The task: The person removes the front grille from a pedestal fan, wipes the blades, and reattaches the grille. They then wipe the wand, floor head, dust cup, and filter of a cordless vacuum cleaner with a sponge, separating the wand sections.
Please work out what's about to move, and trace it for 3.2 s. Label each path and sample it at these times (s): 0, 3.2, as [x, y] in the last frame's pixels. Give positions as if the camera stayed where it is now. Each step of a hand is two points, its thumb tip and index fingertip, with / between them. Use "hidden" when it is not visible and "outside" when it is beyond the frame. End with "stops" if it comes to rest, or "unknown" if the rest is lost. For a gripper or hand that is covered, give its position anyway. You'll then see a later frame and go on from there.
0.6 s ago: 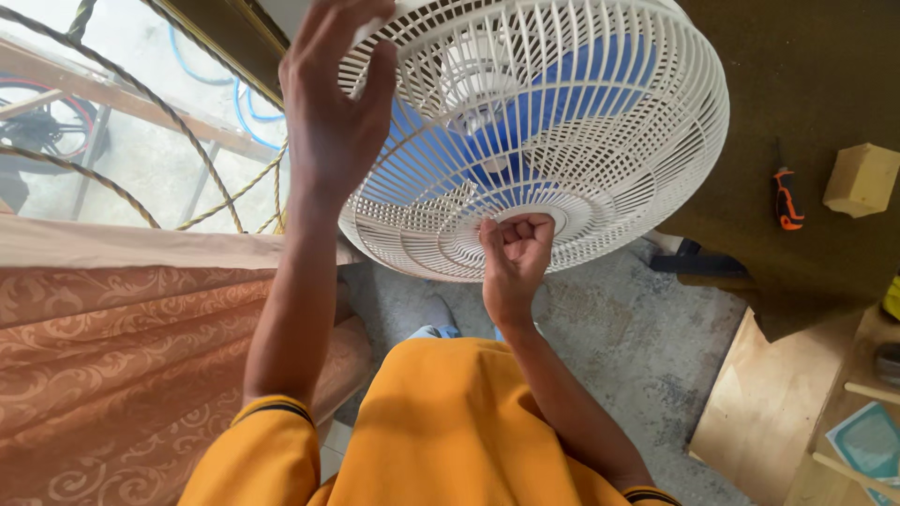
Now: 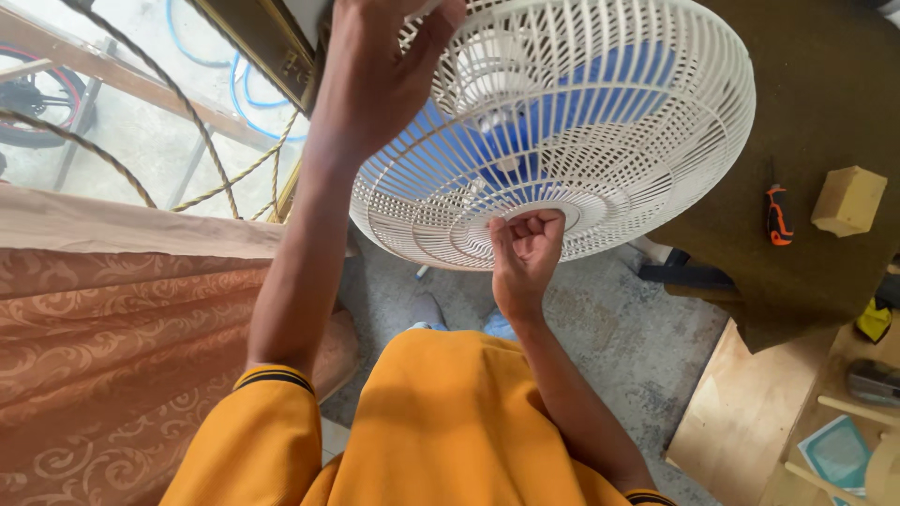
white front fan grille: [546, 169] [475, 123]
left hand: [441, 19]/[438, 22] [437, 43]/outside
right hand: [492, 222]/[521, 210] [447, 180]/[475, 170]

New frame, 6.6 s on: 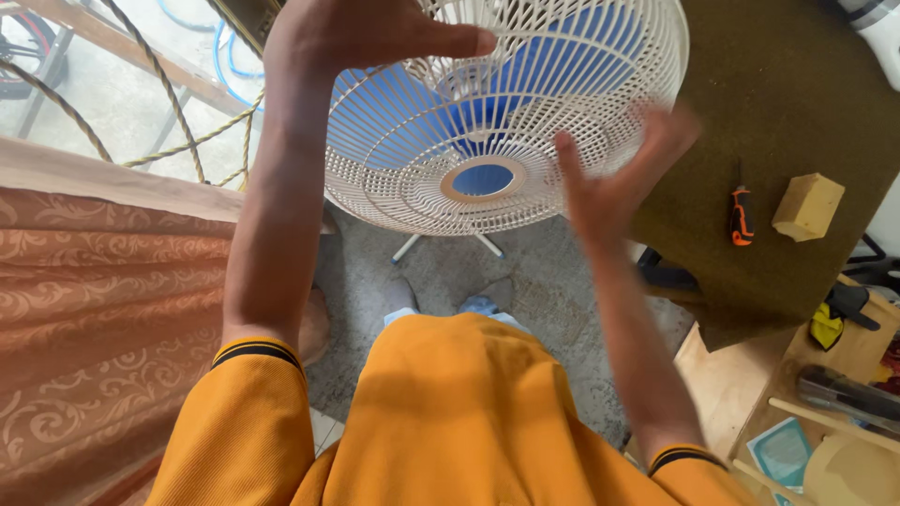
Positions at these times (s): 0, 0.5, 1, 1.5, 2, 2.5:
white front fan grille: [489, 134] [496, 141] [500, 148] [491, 159] [504, 139] [488, 137]
right hand: [564, 145]/[630, 121] [447, 231]/[485, 196] [458, 219]/[485, 207] [464, 216]/[486, 208] [462, 208]/[481, 198] [457, 211]/[484, 196]

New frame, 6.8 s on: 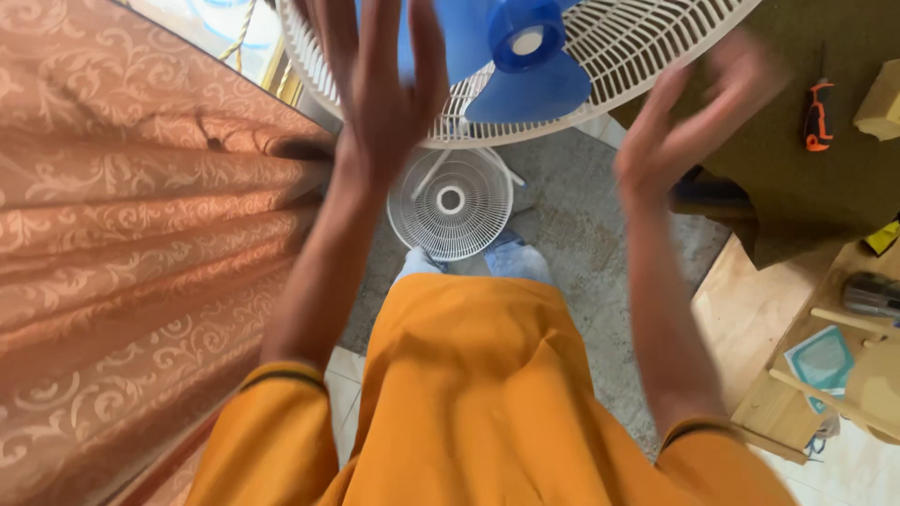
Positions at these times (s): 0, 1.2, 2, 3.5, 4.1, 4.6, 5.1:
white front fan grille: [450, 201] [450, 201] [450, 201] [541, 230] [551, 105] [542, 49] [528, 33]
left hand: [414, 49]/[410, 37] [467, 271]/[468, 248] [442, 245]/[447, 229] [496, 246]/[509, 228] [355, 15]/outside outside outside
right hand: [667, 70]/[712, 55] [488, 274]/[502, 257] [435, 219]/[428, 227] [534, 268]/[527, 256] [521, 134]/[530, 135] [503, 91]/[522, 92] [485, 86]/[505, 90]

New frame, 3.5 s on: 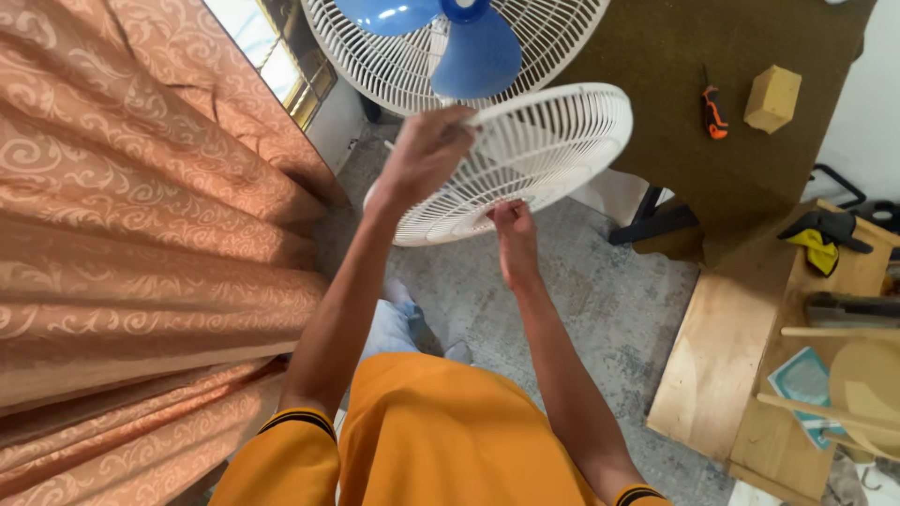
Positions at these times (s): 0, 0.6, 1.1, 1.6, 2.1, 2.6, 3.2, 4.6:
white front fan grille: [509, 169] [506, 46] [497, 6] outside [486, 8] [486, 19] [482, 30] [475, 30]
left hand: [466, 135]/[476, 128] outside outside outside outside outside outside outside
right hand: [503, 189]/[497, 188] [484, 65]/[494, 82] [470, 36]/[487, 53] [457, 41]/[474, 58] [448, 42]/[468, 49] [444, 42]/[464, 56] [453, 39]/[466, 63] [437, 27]/[451, 49]

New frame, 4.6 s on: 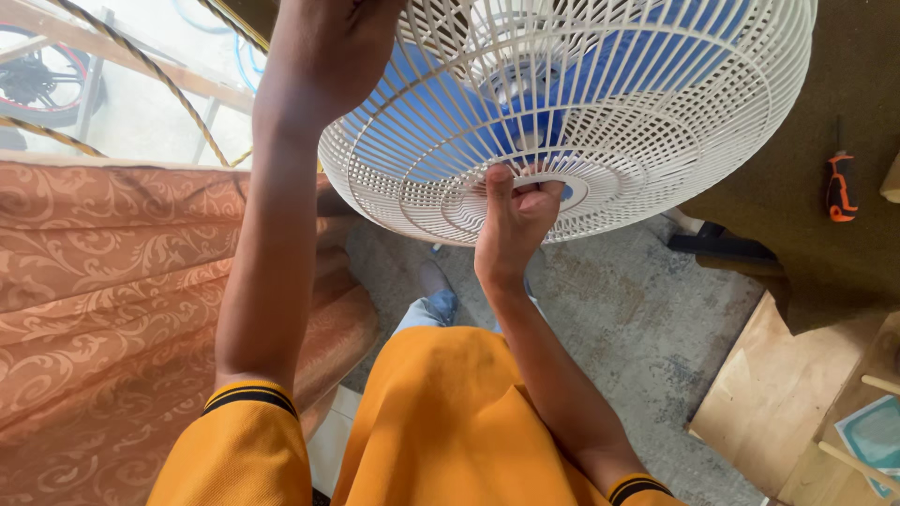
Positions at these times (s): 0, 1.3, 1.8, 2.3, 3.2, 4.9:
white front fan grille: [548, 138] [551, 130] [567, 134] [559, 141] [558, 130] [543, 153]
right hand: [501, 170]/[516, 171] [514, 164]/[529, 165] [528, 170]/[545, 168] [547, 174]/[551, 176] [524, 159]/[534, 174] [496, 184]/[507, 186]

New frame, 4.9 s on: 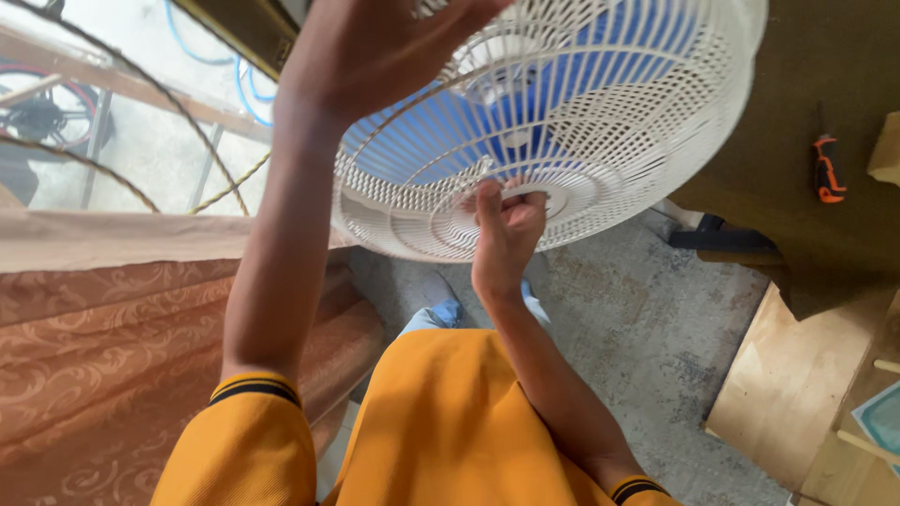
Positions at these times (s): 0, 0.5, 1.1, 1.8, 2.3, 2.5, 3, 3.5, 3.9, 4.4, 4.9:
white front fan grille: [534, 152] [546, 156] [528, 173] [488, 227] [534, 295] [542, 308] [539, 310] [583, 314] [582, 333] [553, 316] [543, 306]
right hand: [491, 184]/[503, 187] [539, 213]/[522, 213] [612, 208]/[676, 163] [679, 204]/[639, 199] [760, 247]/[748, 272] [756, 284]/[757, 302] [775, 286]/[768, 305] outside/[888, 340] outside outside/[856, 310] [863, 272]/[841, 288]

